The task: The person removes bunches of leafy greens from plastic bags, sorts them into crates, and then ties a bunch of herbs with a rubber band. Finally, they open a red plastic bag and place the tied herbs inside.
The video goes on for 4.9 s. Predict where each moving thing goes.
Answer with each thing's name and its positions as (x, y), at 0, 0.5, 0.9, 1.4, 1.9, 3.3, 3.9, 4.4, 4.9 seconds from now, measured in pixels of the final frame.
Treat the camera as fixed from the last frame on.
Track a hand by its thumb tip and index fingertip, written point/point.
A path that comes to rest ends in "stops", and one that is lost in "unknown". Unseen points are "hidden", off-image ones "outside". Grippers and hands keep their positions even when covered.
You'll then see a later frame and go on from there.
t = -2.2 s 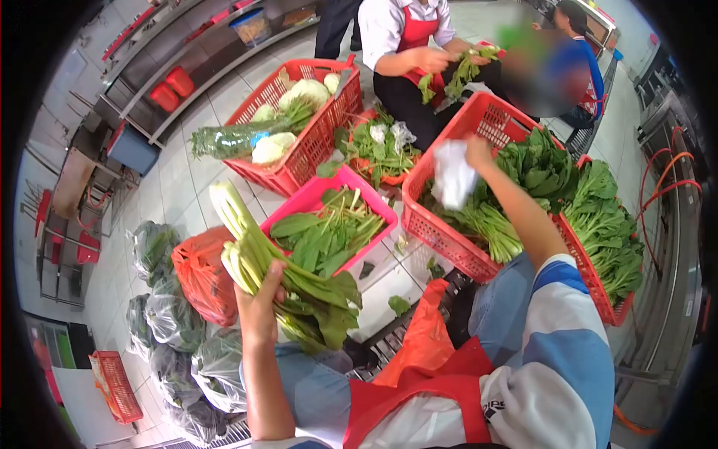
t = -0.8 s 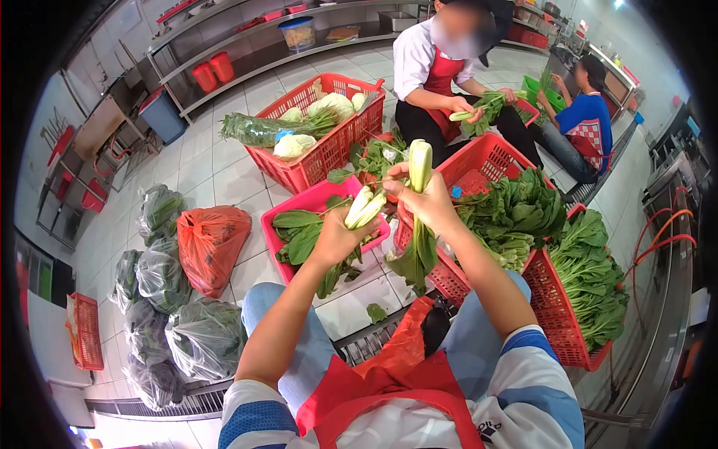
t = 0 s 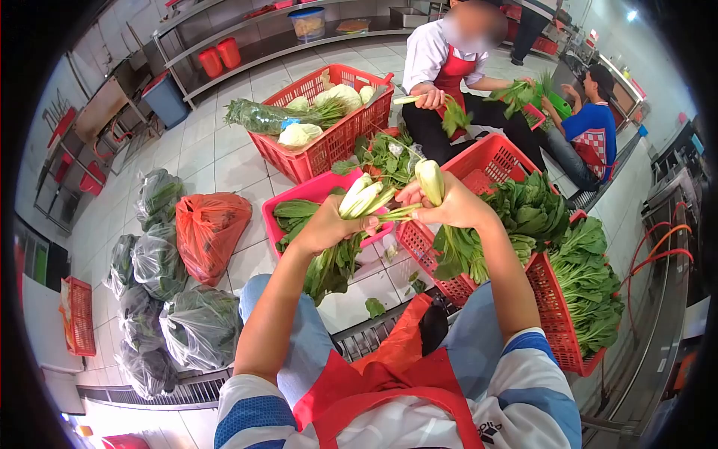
bunch of leafy greens with pale stalks: (432, 213) (379, 237) (382, 238) (418, 220) (392, 228) (374, 224) (394, 228) (404, 218) (407, 215)
left hand: (380, 219)/(377, 216) (372, 207)/(372, 203) (372, 215)/(384, 196) (317, 185)/(328, 186) (374, 190)/(384, 180) (336, 179)/(349, 176) (361, 192)/(378, 199) (369, 195)/(371, 196) (369, 195)/(375, 193)
right hand: (416, 213)/(406, 201) (395, 178)/(395, 174) (382, 188)/(387, 186) (478, 141)/(460, 133) (399, 175)/(400, 168) (387, 159)/(380, 151) (371, 189)/(377, 170) (389, 187)/(392, 170) (385, 186)/(391, 171)

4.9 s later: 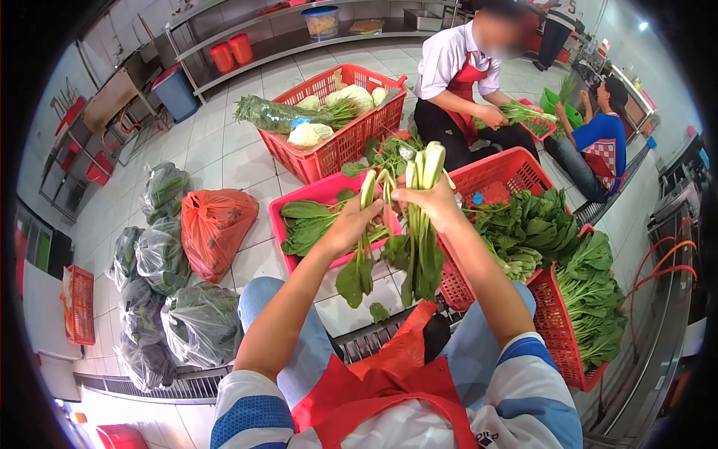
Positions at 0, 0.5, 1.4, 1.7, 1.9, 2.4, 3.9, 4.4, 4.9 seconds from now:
bunch of leafy greens with pale stalks: (417, 224) (425, 229) (439, 228) (460, 203) (445, 187) (392, 239) (412, 249) (482, 228) (669, 253)
left hand: (380, 202)/(385, 200) (348, 180)/(355, 169) (385, 209)/(386, 217) (334, 210)/(346, 216) (321, 195)/(341, 194) (368, 201)/(375, 206) (391, 199)/(421, 226) (397, 213)/(427, 232) (367, 266)/(375, 263)
right hand: (397, 194)/(403, 178) (417, 186)/(415, 172) (414, 203)/(416, 193) (433, 164)/(435, 152) (418, 126)/(432, 126) (363, 190)/(372, 175) (464, 153)/(461, 155) (540, 166)/(541, 176) (654, 232)/(663, 231)

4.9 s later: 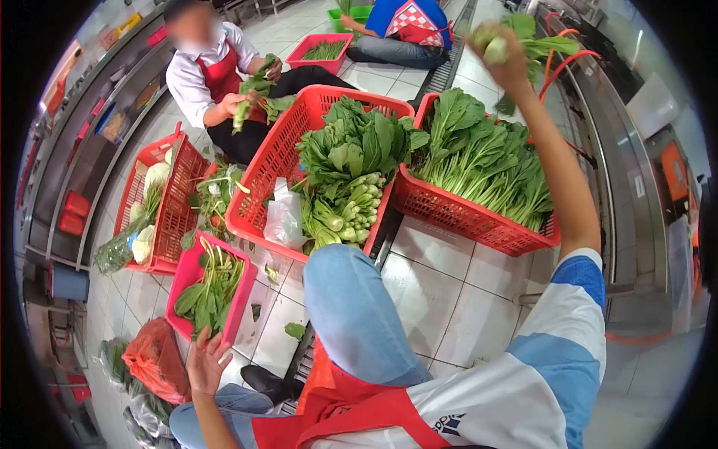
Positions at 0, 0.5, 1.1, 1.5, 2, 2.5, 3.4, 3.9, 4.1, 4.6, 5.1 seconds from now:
bunch of leafy greens with pale stalks: (518, 47) (489, 155) (489, 162) stops
white translucent plastic bag: (284, 217) (284, 217) (284, 217) (270, 210) (205, 315) (287, 309) (293, 302) (297, 305) (294, 307) (283, 299) (276, 305)
herb bunch in clear wrap with blue label: (118, 247) (118, 247) (118, 247) (118, 247) (118, 247) (118, 247) (125, 245) (115, 234) (108, 215) (92, 265) (205, 352)
left hand: (193, 343)/(209, 329) (226, 369)/(228, 362) (213, 355)/(207, 338) (213, 372)/(210, 353) (202, 319)/(202, 308) (176, 286)/(180, 286) (128, 240)/(125, 224) (116, 230)/(116, 227) (99, 230)/(97, 228) (77, 313)/(71, 305) (193, 374)/(186, 365)
right hand: (475, 41)/(486, 31) (479, 189)/(470, 184) (317, 221)/(310, 216) (275, 210)/(274, 200) (198, 300)/(200, 291) (269, 292)/(273, 276) (270, 298)/(276, 280) (270, 300)/(275, 281) (271, 300)/(274, 281) (264, 292)/(266, 275) (222, 330)/(219, 339)

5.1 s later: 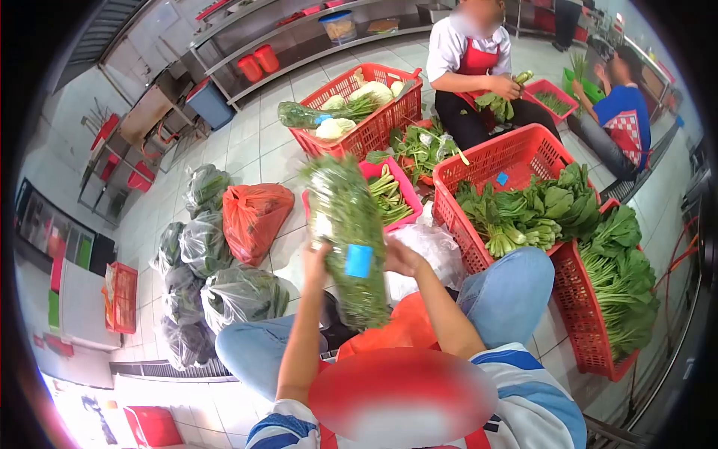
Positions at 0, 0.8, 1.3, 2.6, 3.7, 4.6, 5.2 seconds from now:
herb bunch in clear wrap with blue label: (348, 241) (362, 262) (370, 273) (373, 298) (377, 298) (386, 301) (391, 299)
left hand: (328, 246)/(326, 236) (346, 258)/(336, 257) (356, 269)/(349, 266) (369, 312)/(365, 303) (368, 313)/(367, 315) (356, 291)/(355, 291) (362, 275)/(359, 278)
right hand: (389, 237)/(370, 242) (362, 250)/(364, 247) (372, 257)/(374, 256) (372, 311)/(371, 306) (383, 323)/(385, 319) (374, 289)/(372, 278) (382, 265)/(384, 264)

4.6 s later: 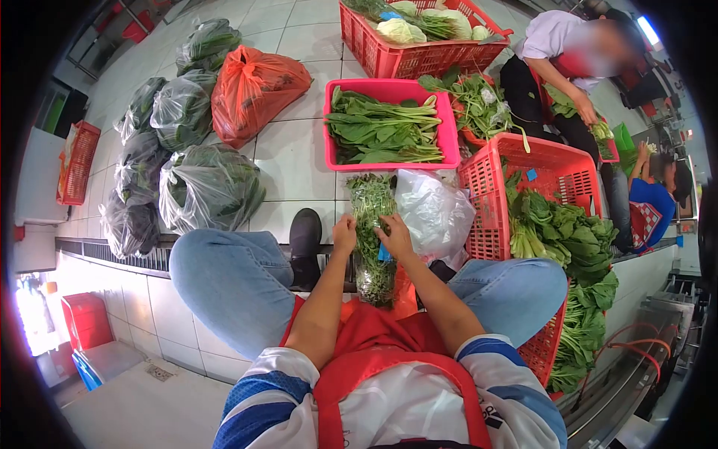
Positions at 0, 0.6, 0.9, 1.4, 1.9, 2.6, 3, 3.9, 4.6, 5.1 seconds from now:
herb bunch in clear wrap with blue label: (374, 238) (380, 239) (372, 234) (367, 228) (361, 230) (356, 228) (360, 229) (359, 236) stops
empty red plastic bag: (403, 294) (403, 294) (403, 294) (403, 294) (403, 294) (403, 294) (403, 294) (393, 286) (391, 312) (555, 69)
left hand: (353, 221)/(352, 220) (370, 208)/(365, 210) (342, 201)/(341, 203) (333, 188)/(335, 193) (348, 214)/(347, 207) (356, 256)/(359, 251) (353, 265)/(350, 259) (393, 190)/(393, 181) (421, 137)/(421, 133) (426, 99)/(427, 90)
right hand: (378, 230)/(381, 216) (397, 206)/(400, 206) (421, 196)/(422, 197) (396, 187)/(403, 193) (431, 215)/(434, 212) (372, 258)/(371, 254) (385, 265)/(390, 257) (380, 323)/(386, 317) (402, 329)/(404, 328) (519, 114)/(518, 105)

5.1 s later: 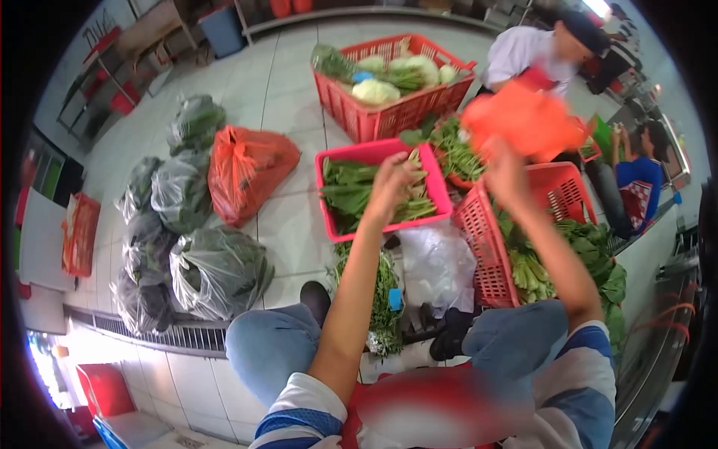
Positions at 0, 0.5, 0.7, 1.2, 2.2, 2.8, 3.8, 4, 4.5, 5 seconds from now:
empty red plastic bag: (522, 121) (459, 232) (458, 228) (457, 239) (456, 229) (435, 271) (429, 275) (426, 277) (432, 314) (439, 345)
left hand: (411, 170)/(410, 159) (431, 232)/(424, 214) (399, 216)/(388, 198) (438, 232)/(435, 204) (406, 235)/(409, 237) (417, 221)/(424, 223) (417, 236)/(416, 236) (414, 239)/(412, 242) (412, 293)/(415, 294) (406, 338)/(407, 334)
right hand: (497, 163)/(494, 156) (492, 237)/(490, 217) (490, 239)/(482, 223) (440, 237)/(446, 205) (411, 247)/(411, 240) (436, 242)/(436, 222) (426, 242)/(429, 233) (420, 244)/(422, 233) (418, 305)/(420, 294) (417, 344)/(418, 344)

